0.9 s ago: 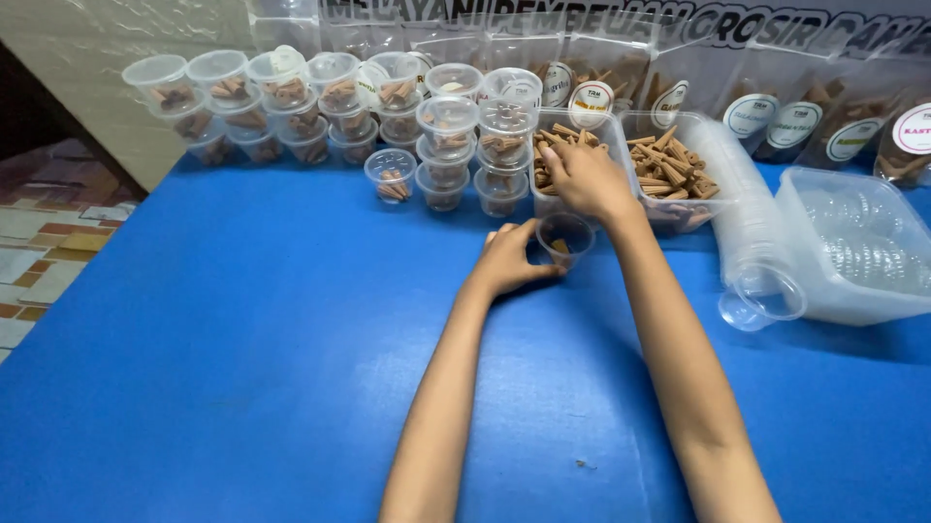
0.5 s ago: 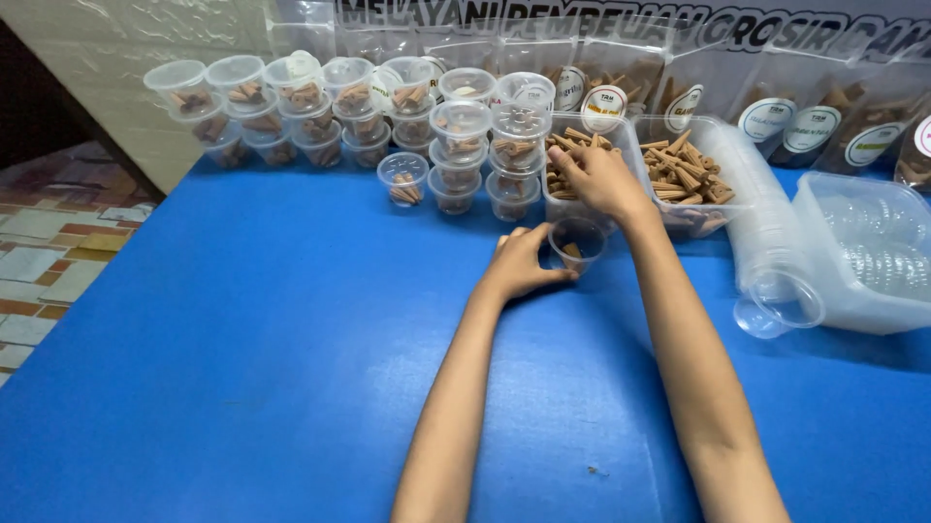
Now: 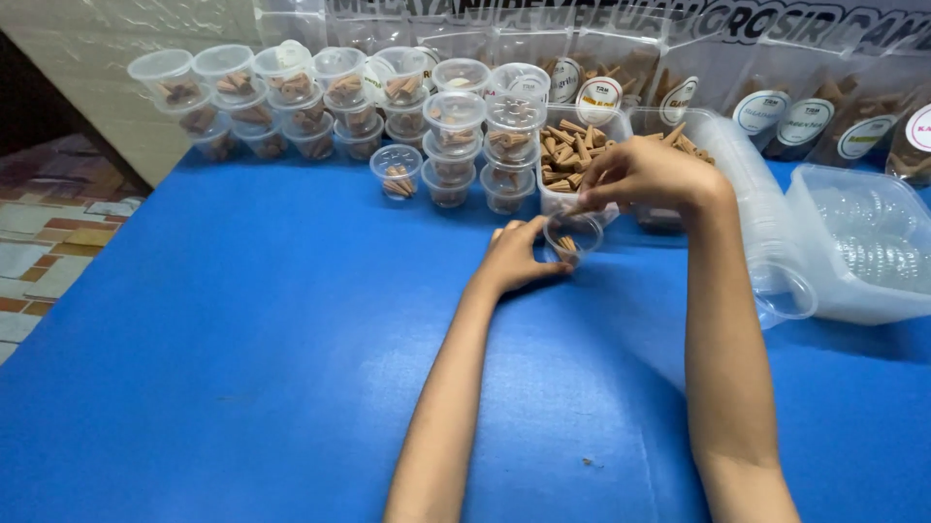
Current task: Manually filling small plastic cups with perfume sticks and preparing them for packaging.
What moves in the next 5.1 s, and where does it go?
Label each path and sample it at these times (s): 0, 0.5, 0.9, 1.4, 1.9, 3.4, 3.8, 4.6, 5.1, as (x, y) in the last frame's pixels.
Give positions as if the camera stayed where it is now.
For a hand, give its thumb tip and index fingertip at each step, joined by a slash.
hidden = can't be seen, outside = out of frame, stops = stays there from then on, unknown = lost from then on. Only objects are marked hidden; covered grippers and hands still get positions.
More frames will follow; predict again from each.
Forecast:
small clear plastic cup: (572, 240) (568, 240) (569, 241) (570, 240) (608, 250) (651, 245) (646, 241) (656, 245) (656, 245)
clear round plastic lid: hidden hidden hidden hidden hidden hidden (808, 141) (669, 184) (676, 185)
left hand: (571, 273)/(557, 231) (571, 272)/(555, 228) (569, 273)/(556, 228) (569, 273)/(555, 230) (611, 277)/(588, 239) (645, 283)/(630, 239) (645, 275)/(625, 219) (665, 173)/(669, 168) (658, 168)/(666, 160)
right hand: (583, 200)/(586, 199) (576, 238)/(584, 232) (582, 147)/(583, 169) (565, 156)/(576, 190) (611, 225)/(623, 246) (845, 204)/(844, 207) (837, 145)/(842, 126) (674, 171)/(671, 164) (682, 162)/(670, 156)

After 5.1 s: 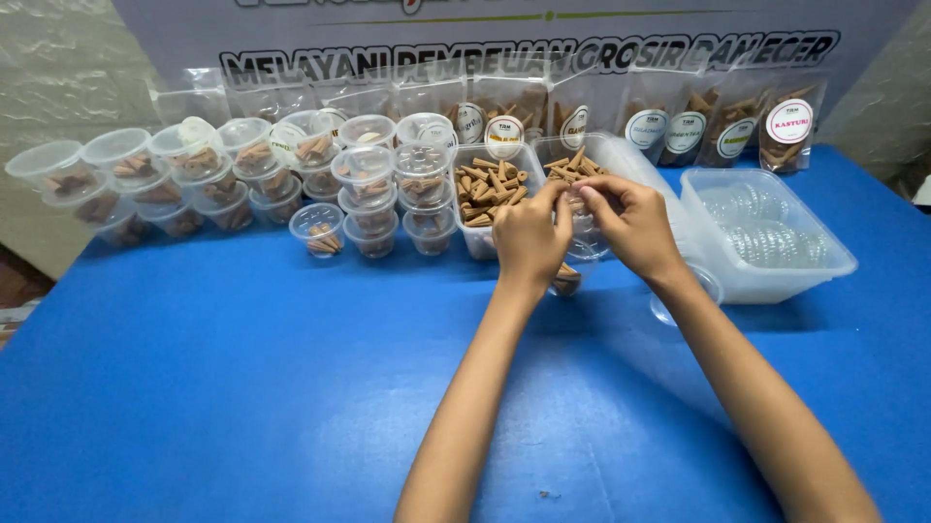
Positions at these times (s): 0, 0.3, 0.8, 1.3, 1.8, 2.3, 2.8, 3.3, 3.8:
clear round plastic lid: (580, 212) (580, 216) (582, 214) (586, 215) (579, 212) (573, 203) (576, 214) (575, 222) (571, 239)
left hand: (562, 198)/(568, 190) (566, 198)/(570, 189) (561, 195)/(568, 183) (572, 194)/(576, 168) (566, 193)/(573, 182) (542, 188)/(551, 169) (558, 193)/(554, 172) (554, 208)/(573, 160) (543, 234)/(538, 224)
right hand: (581, 190)/(569, 187) (579, 192)/(568, 187) (589, 186)/(579, 180) (583, 188)/(573, 184) (585, 187)/(575, 188) (597, 183)/(584, 187) (588, 189)/(576, 195) (581, 205)/(579, 205) (587, 226)/(577, 214)

